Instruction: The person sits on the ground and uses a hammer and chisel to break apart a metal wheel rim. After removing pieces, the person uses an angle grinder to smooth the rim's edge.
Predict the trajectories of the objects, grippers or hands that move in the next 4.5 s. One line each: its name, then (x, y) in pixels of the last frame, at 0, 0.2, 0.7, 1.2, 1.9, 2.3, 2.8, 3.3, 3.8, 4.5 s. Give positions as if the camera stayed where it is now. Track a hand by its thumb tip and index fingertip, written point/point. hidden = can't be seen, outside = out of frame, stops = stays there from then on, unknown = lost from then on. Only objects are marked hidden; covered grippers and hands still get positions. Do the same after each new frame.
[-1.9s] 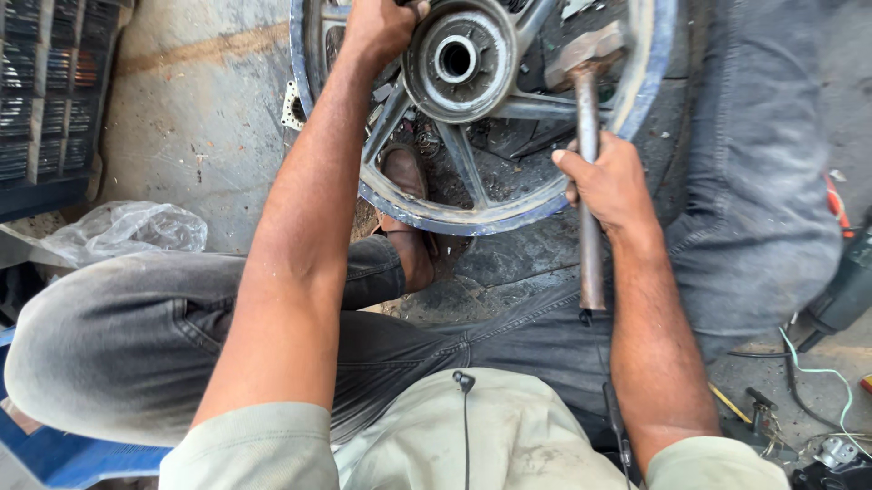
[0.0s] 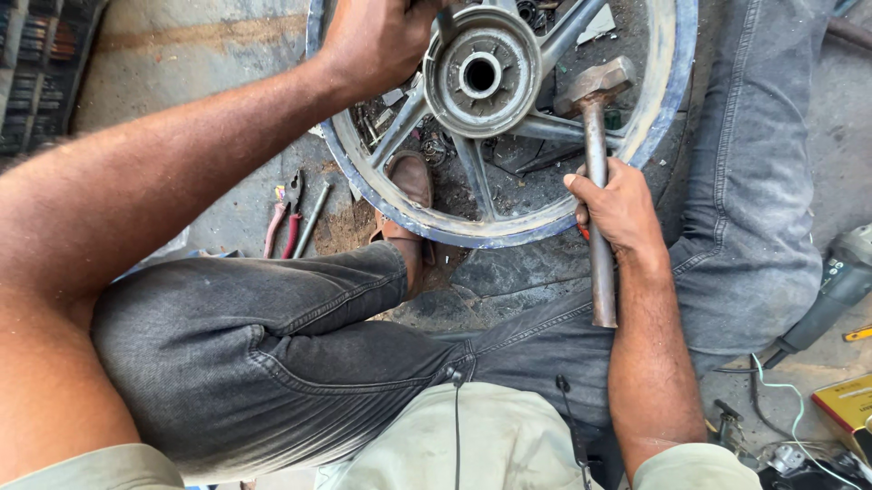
metal-handled hammer: (595, 152) (598, 153) (599, 152) (598, 154) (596, 155) (597, 154) (599, 157) (719, 155) (685, 157) (653, 175)
long blue-marked chisel: hidden (445, 18) (439, 57) (435, 173) (402, 164) (395, 169) (400, 182) (509, 270) (514, 289) (511, 285)
right hand: (568, 179)/(578, 182) (568, 179)/(577, 181) (567, 179)/(577, 183) (567, 179)/(577, 183) (569, 180)/(578, 185) (571, 179)/(579, 184) (568, 180)/(576, 184) (658, 183)/(670, 178) (653, 161)/(673, 148) (638, 156)/(662, 151)

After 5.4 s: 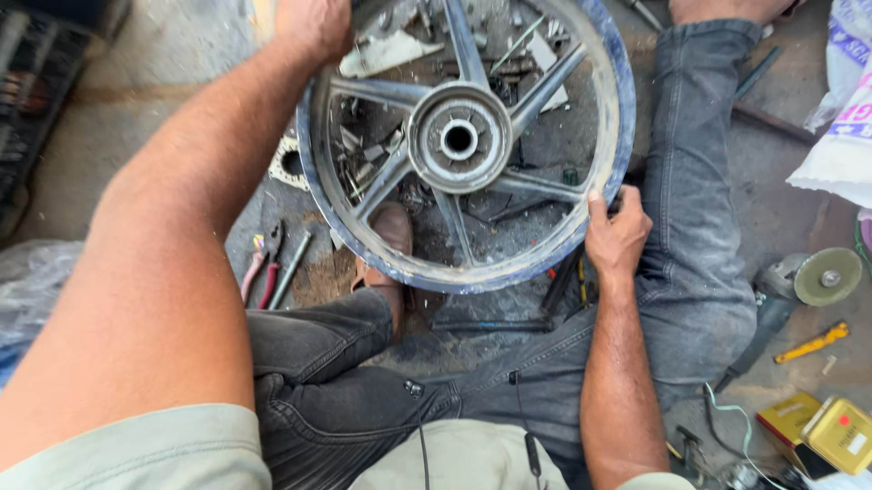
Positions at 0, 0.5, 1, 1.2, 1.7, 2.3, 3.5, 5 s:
spoked metal wheel rim: (461, 137) (486, 107) (503, 108) (501, 76) (572, 180) (580, 145) (426, 11) (518, 121)
right hand: (594, 192)/(608, 189) (628, 178)/(640, 179) (636, 101)/(641, 96) (621, 85)/(622, 75) (596, 116)/(625, 75) (596, 173)/(608, 143) (564, 220)/(577, 179) (550, 230)/(560, 194)

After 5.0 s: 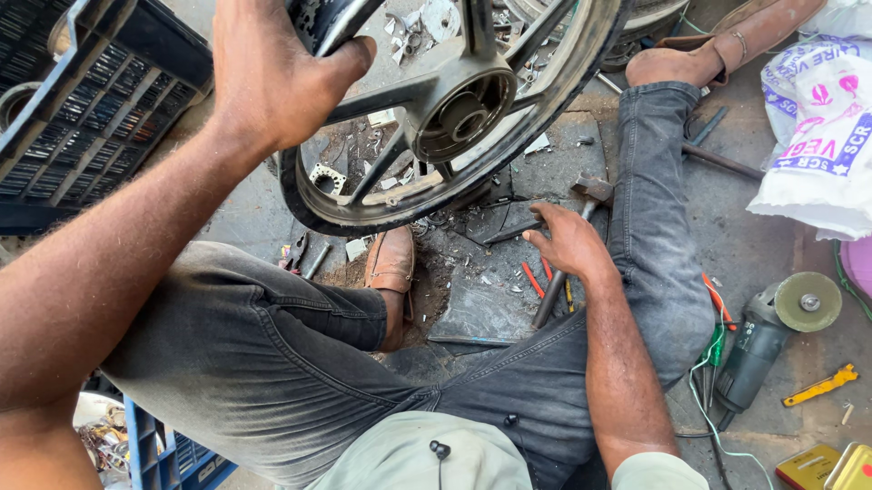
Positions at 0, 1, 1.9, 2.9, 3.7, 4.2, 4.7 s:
spoked metal wheel rim: (461, 98) (464, 106) (463, 104) (450, 124) (456, 119) (471, 116) (484, 113)
short dark steel punch: (512, 231) (512, 231) (512, 231) (502, 236) (447, 257) stops
left hand: (352, 52)/(314, 0) (382, 64)/(336, 3) (372, 60)/outside (388, 95)/(344, 21) (388, 88)/(344, 3) unknown
right hand: (525, 235)/(534, 208) (524, 237)/(534, 211) (521, 239)/(529, 214) (494, 229)/(505, 214) (510, 245)/(517, 217) (771, 352)/(821, 359) (731, 344)/(752, 356)

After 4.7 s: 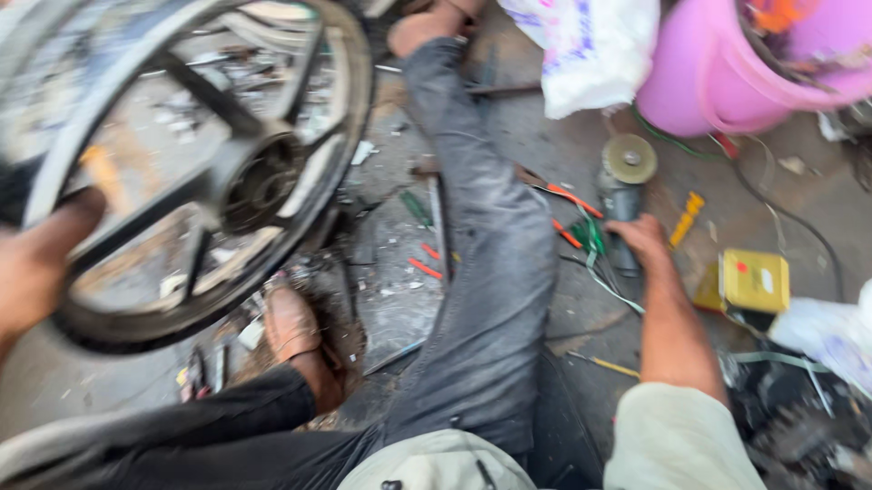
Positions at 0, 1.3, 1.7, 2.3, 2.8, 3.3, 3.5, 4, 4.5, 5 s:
spoked metal wheel rim: (229, 173) (212, 178) (172, 237) (164, 241) (94, 211) (49, 168) (60, 168) (62, 173) (66, 167) (126, 111)
angle grinder: (623, 201) (740, 341) (824, 432) (647, 250) outside outside outside outside outside (589, 39)
left hand: (116, 212)/(35, 160) (159, 139)/(9, 35) (99, 192)/outside (106, 187)/outside (183, 236)/(134, 138) (211, 216)/(121, 99) (200, 220)/(116, 106) (205, 224)/(77, 67) (137, 161)/outside (95, 62)/outside
right hand: (602, 224)/(624, 223) (678, 361)/(712, 332) (773, 433)/(831, 414) unknown

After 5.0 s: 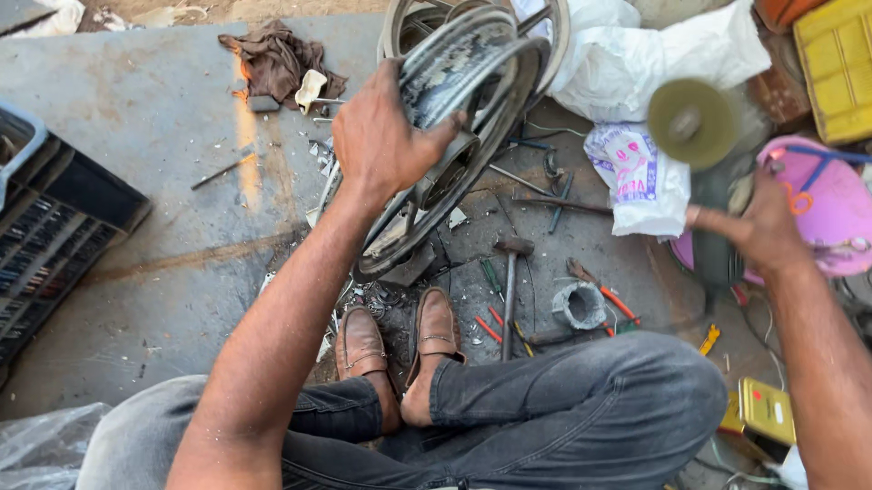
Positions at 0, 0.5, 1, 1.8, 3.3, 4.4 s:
spoked metal wheel rim: (447, 143) (453, 135) (439, 159) (421, 241) (453, 234) (508, 200)
angle grinder: (711, 184) (572, 184) (623, 213) (835, 323) (718, 254) (599, 250)
left hand: (457, 113)/(398, 65) (459, 112)/(407, 58) (447, 123)/(401, 103) (446, 190)/(398, 179) (455, 222)/(409, 182) (490, 181)/(464, 188)
right hand: (686, 213)/(708, 166) (566, 219)/(566, 171) (621, 253)/(619, 194) (801, 361)/(830, 322) (698, 287)/(716, 242) (596, 281)/(593, 228)

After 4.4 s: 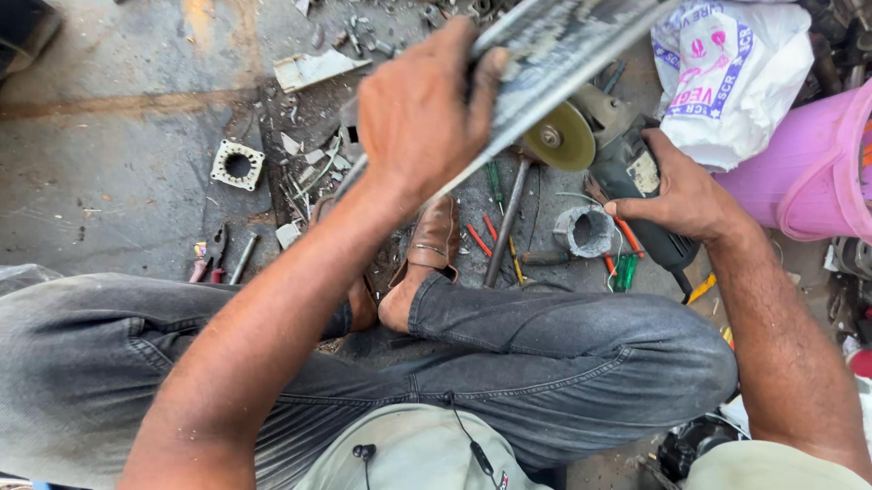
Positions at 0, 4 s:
right hand: (609, 212)/(626, 142) (593, 173)/(613, 129)

